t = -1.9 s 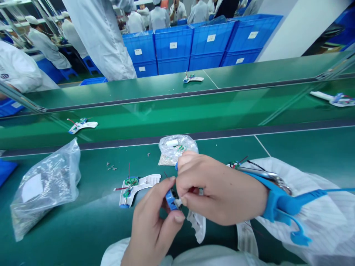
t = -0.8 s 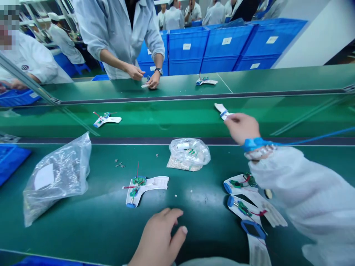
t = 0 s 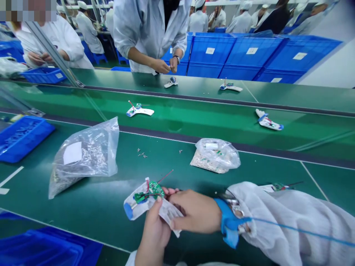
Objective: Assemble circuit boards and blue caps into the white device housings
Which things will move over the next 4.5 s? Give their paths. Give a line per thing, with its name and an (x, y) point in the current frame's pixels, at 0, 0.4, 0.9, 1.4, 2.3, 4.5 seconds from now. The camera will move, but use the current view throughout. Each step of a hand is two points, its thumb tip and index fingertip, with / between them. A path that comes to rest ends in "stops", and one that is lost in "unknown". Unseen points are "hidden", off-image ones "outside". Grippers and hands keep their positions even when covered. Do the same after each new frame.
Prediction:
white housing with circuit board and blue cap: (153, 201) (123, 195) (124, 191) (124, 189) (124, 189) hidden
white housing with circuit board and blue cap: (139, 111) (139, 111) (139, 111) (139, 111) (139, 111) (204, 122)
left hand: (159, 195)/(164, 193) (132, 188)/(137, 189) (134, 184)/(139, 186) stops
right hand: (170, 222)/(173, 215) (146, 155)/(141, 155) (152, 157)/(148, 159) (157, 158)/(153, 152) (173, 178)/(171, 177) (218, 138)/(219, 132)

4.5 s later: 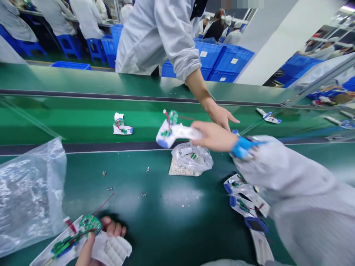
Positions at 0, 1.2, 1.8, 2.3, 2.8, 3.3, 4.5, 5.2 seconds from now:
white housing with circuit board and blue cap: hidden outside outside outside outside outside (108, 252) (209, 210)
white housing with circuit board and blue cap: (175, 132) (168, 225) stops
right hand: (190, 142)/(190, 135) (31, 197)/(45, 194) unknown

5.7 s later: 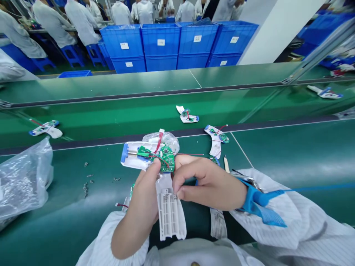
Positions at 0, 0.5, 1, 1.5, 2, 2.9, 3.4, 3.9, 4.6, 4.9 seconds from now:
white housing with circuit board and blue cap: (161, 171) (163, 173) (162, 173) (161, 177) (160, 179) (163, 178) (161, 165) (160, 156) (187, 190) (191, 175)
white housing with circuit board and blue cap: (187, 116) (187, 116) (187, 116) (187, 116) (187, 116) (187, 116) (225, 113) (247, 125) (260, 153) (260, 153)
left hand: (162, 157)/(169, 154) (162, 158)/(168, 160) (159, 159)/(164, 164) (160, 162)/(164, 172) (156, 165)/(172, 169) (160, 163)/(173, 175) unknown
right hand: (174, 190)/(175, 197) (176, 192)/(178, 199) (174, 189)/(177, 193) (174, 197)/(175, 199) (184, 199)/(175, 209) (192, 201)/(173, 198) (237, 112)/(240, 110) (242, 126)/(246, 129) (178, 153)/(144, 161) (203, 147)/(178, 143)

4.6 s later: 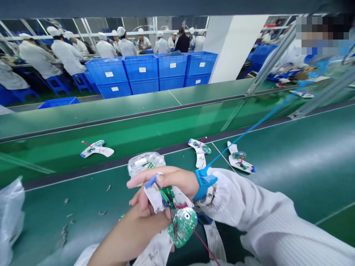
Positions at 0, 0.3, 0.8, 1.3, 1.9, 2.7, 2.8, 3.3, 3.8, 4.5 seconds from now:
white housing with circuit board and blue cap: (169, 214) (163, 203) (161, 186) (157, 185) (157, 193) (152, 200) (152, 200) (153, 200) (145, 200) (146, 212)
left hand: (179, 206)/(180, 200) (130, 190)/(128, 193) (174, 212)/(172, 224) (160, 196)/(150, 190) (154, 195)/(147, 189) (130, 185)/(141, 187) (132, 181)/(141, 181) (141, 187)/(137, 174) (137, 185)/(135, 174) (140, 210)/(138, 183)
right hand: (154, 180)/(126, 191) (172, 172)/(154, 170) (162, 150)/(154, 143) (157, 154)/(153, 155) (149, 165)/(147, 167) (150, 170)/(148, 175) (150, 171)/(148, 175) (150, 177)/(148, 176) (144, 212)/(141, 212) (148, 199)/(159, 217)

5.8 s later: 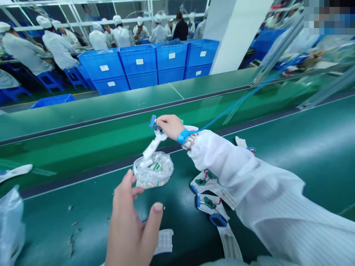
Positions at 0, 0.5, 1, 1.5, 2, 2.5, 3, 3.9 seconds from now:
white housing with circuit board and blue cap: (156, 137) (164, 130) stops
white housing with circuit board and blue cap: (190, 129) (183, 124) (128, 215) outside outside outside outside outside
right hand: (160, 123)/(159, 128) (187, 129)/(189, 126) (156, 239)/(154, 217) (141, 217)/(139, 225) (128, 189)/(130, 182) (97, 215)/(95, 213) (95, 207)/(99, 204) (94, 228)/(94, 226)

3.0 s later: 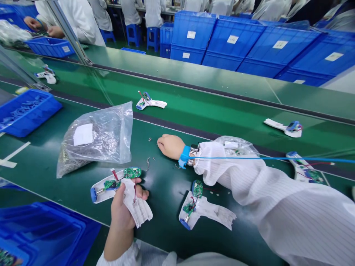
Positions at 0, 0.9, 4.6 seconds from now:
white housing with circuit board and blue cap: (123, 189) (123, 189) (215, 171)
left hand: (125, 182)/(139, 180) (125, 182)/(139, 181) (224, 152)/(241, 180)
right hand: (157, 147)/(158, 146) (156, 161)/(153, 159) (253, 205)/(256, 214)

